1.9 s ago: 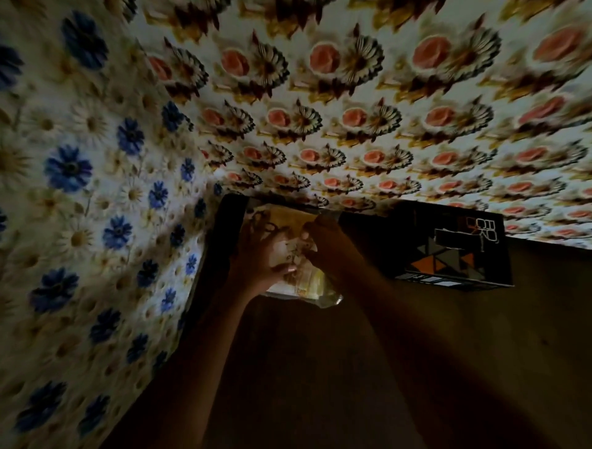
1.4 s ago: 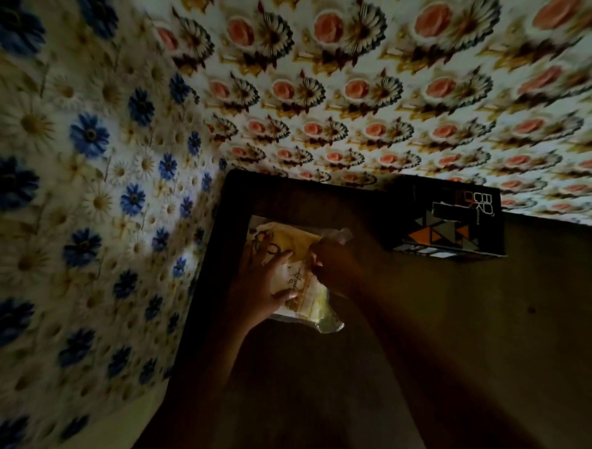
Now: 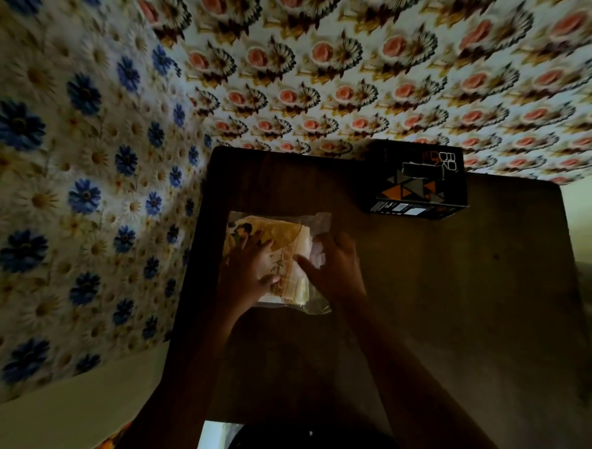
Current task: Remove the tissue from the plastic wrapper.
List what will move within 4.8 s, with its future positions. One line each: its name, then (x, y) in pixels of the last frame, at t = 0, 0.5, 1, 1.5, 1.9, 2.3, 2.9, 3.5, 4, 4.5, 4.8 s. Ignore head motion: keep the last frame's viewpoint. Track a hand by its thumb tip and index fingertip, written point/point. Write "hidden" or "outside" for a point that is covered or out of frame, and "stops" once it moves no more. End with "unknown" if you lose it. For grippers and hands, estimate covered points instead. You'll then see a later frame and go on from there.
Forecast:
clear printed plastic wrapper: (277, 261) (278, 261) (278, 261) (277, 260) (277, 262) (275, 268) (271, 277) (269, 276) (282, 282) (276, 281) (237, 269)
stack of white tissues with orange border: (270, 261) (271, 260) (271, 260) (270, 261) (269, 260) (273, 265) (271, 276) (267, 277) (277, 282) (276, 286) (295, 284)
left hand: (279, 275)/(270, 239) (280, 276)/(271, 238) (280, 276)/(270, 238) (279, 277)/(270, 238) (260, 257)/(247, 234) (260, 253)/(251, 248) (247, 266)/(249, 256) (248, 265)/(249, 256) (260, 276)/(259, 264) (232, 251)/(239, 259) (209, 240)/(209, 245)
right hand: (299, 257)/(312, 245) (342, 265)/(336, 259) (326, 266)/(322, 261) (322, 262)/(316, 261) (317, 263)/(313, 263) (298, 265)/(303, 263) (289, 271)/(309, 250) (283, 273)/(299, 251) (280, 285)/(290, 260) (291, 289)/(298, 262) (311, 296)/(318, 266)

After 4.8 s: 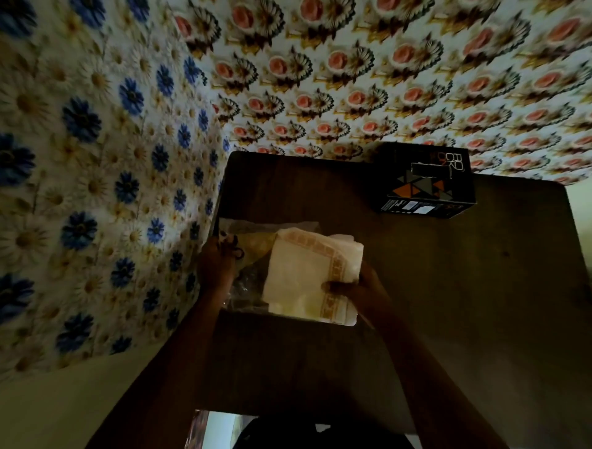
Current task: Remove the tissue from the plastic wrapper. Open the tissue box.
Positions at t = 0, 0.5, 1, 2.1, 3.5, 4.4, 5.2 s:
clear printed plastic wrapper: (254, 264) (255, 272) stops
stack of white tissues with orange border: (313, 276) (324, 282) (383, 302) (421, 326) stops
black cardboard tissue box: (426, 181) (426, 181) (426, 181) (426, 181) (427, 204) (441, 213) (468, 199)
left hand: (229, 236)/(227, 242) (270, 277)/(262, 261) (276, 277)/(258, 255) (400, 330)/(377, 318) (410, 212)/(396, 201) (411, 224)/(420, 218) (488, 181)/(477, 181)
right hand: (327, 287)/(333, 259) (335, 291)/(339, 263) (396, 318)/(395, 294) (441, 335)/(438, 309) (482, 217)/(472, 209) (504, 221)/(501, 198) (535, 203)/(569, 175)

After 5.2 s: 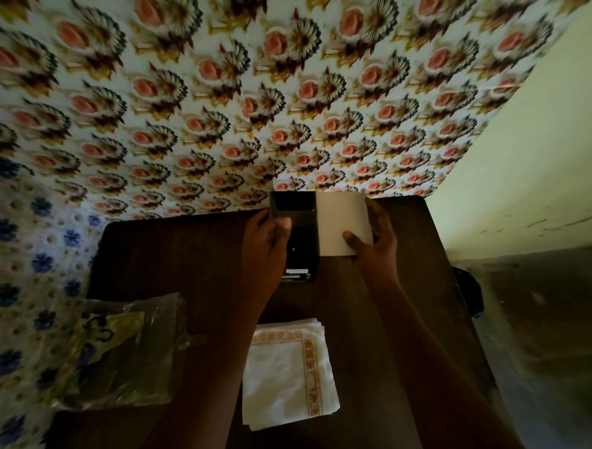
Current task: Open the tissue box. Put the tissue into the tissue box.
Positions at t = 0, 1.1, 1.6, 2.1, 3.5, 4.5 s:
black cardboard tissue box: (296, 236) (293, 230) (293, 228) (285, 239) (287, 257) (287, 257)
left hand: (288, 221)/(290, 221) (276, 257)/(274, 239) (290, 241)/(259, 213) (271, 253)/(248, 216) (274, 386)/(255, 371) (290, 388)/(271, 349)
right hand: (346, 231)/(368, 201) (314, 213)/(309, 182) (307, 223)/(334, 192) (302, 254)/(319, 210) (318, 388)/(324, 363) (324, 387)/(331, 355)

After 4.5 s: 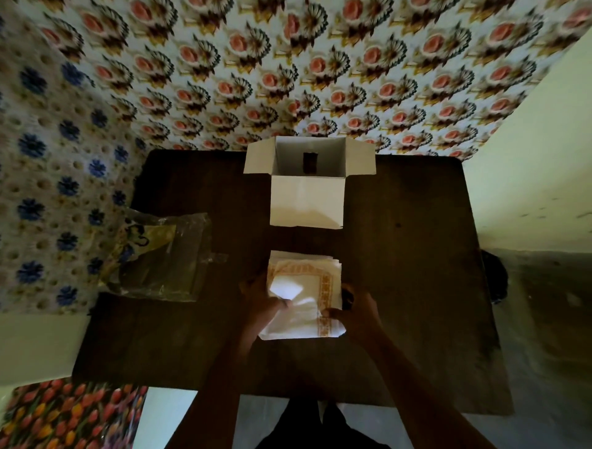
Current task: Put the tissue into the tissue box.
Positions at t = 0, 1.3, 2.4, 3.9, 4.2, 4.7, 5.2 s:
stack of white tissues with orange border: (302, 295) (312, 295) (313, 104) (313, 115) (313, 117) (317, 131) (319, 131)
left hand: (294, 307)/(282, 274) (290, 296)/(282, 296) (290, 153)/(264, 90) (303, 159)/(295, 124) (303, 166)/(292, 125) (296, 161)/(291, 127) (305, 172)/(300, 117)
right hand: (326, 314)/(337, 290) (331, 304)/(332, 285) (332, 137)/(345, 115) (330, 158)/(340, 135) (329, 155)/(339, 129) (337, 157)/(344, 137) (337, 164)/(345, 125)

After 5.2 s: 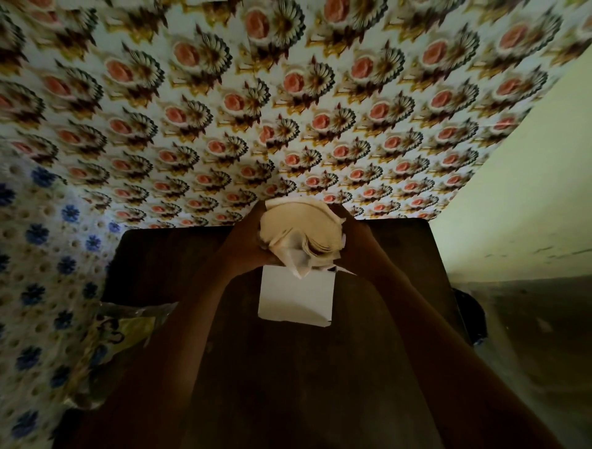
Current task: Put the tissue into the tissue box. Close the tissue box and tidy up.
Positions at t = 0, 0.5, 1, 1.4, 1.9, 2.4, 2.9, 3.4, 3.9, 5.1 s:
stack of white tissues with orange border: (302, 235) (300, 238) (301, 240) (301, 247) (300, 247) (305, 255) (312, 256) (304, 253) hidden hidden
black cardboard tissue box: (298, 275) (298, 275) (298, 275) (298, 275) (298, 275) (303, 274) (309, 273) (308, 271) (303, 264) (315, 263)
left hand: (290, 264)/(280, 210) (283, 258)/(272, 218) (285, 258)/(278, 215) (277, 259)/(285, 232) (275, 254)/(271, 224) (281, 251)/(254, 229) (284, 261)/(279, 239) (278, 293)/(280, 258) (284, 254)/(276, 224) (277, 254)/(284, 247)
right hand: (319, 253)/(324, 215) (323, 256)/(326, 226) (312, 265)/(319, 216) (322, 266)/(312, 235) (317, 259)/(319, 254) (330, 265)/(342, 237) (341, 251)/(359, 231) (337, 260)/(324, 247) (325, 264)/(331, 218) (356, 248)/(350, 254)

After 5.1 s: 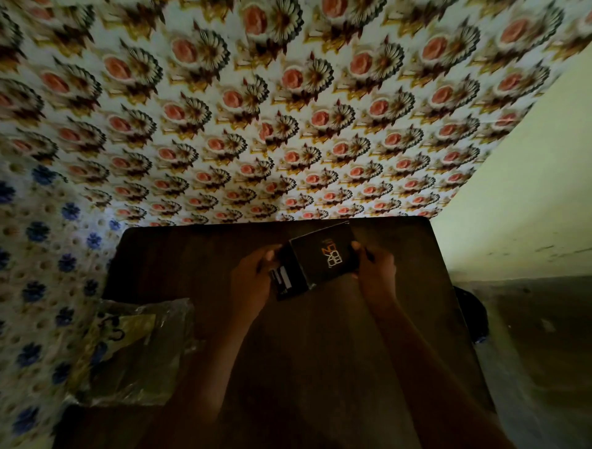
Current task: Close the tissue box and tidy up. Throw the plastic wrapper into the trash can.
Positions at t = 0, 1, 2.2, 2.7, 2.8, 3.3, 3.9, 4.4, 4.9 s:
clear printed plastic wrapper: (132, 352) (132, 352) (132, 352) (132, 352) (132, 352) (126, 357) (141, 347) (150, 357) (152, 356)
stack of white tissues with orange border: hidden (302, 246) (291, 225) stops
black cardboard tissue box: (314, 260) (303, 261) (290, 234) stops
left hand: (276, 251)/(284, 244) (294, 281)/(270, 257) (260, 266)/(248, 253) (226, 349)/(222, 331) (207, 361)/(205, 345) (114, 386)/(60, 390) (145, 372)/(129, 323) (143, 354)/(134, 334) (152, 365)/(147, 357)
right hand: (355, 245)/(350, 251) (345, 252)/(333, 262) (330, 254)/(331, 245) (273, 323)/(269, 315) (255, 329)/(248, 323) (172, 334)/(182, 319) (156, 356)/(149, 337) (170, 384)/(172, 362) (172, 362)/(169, 358)

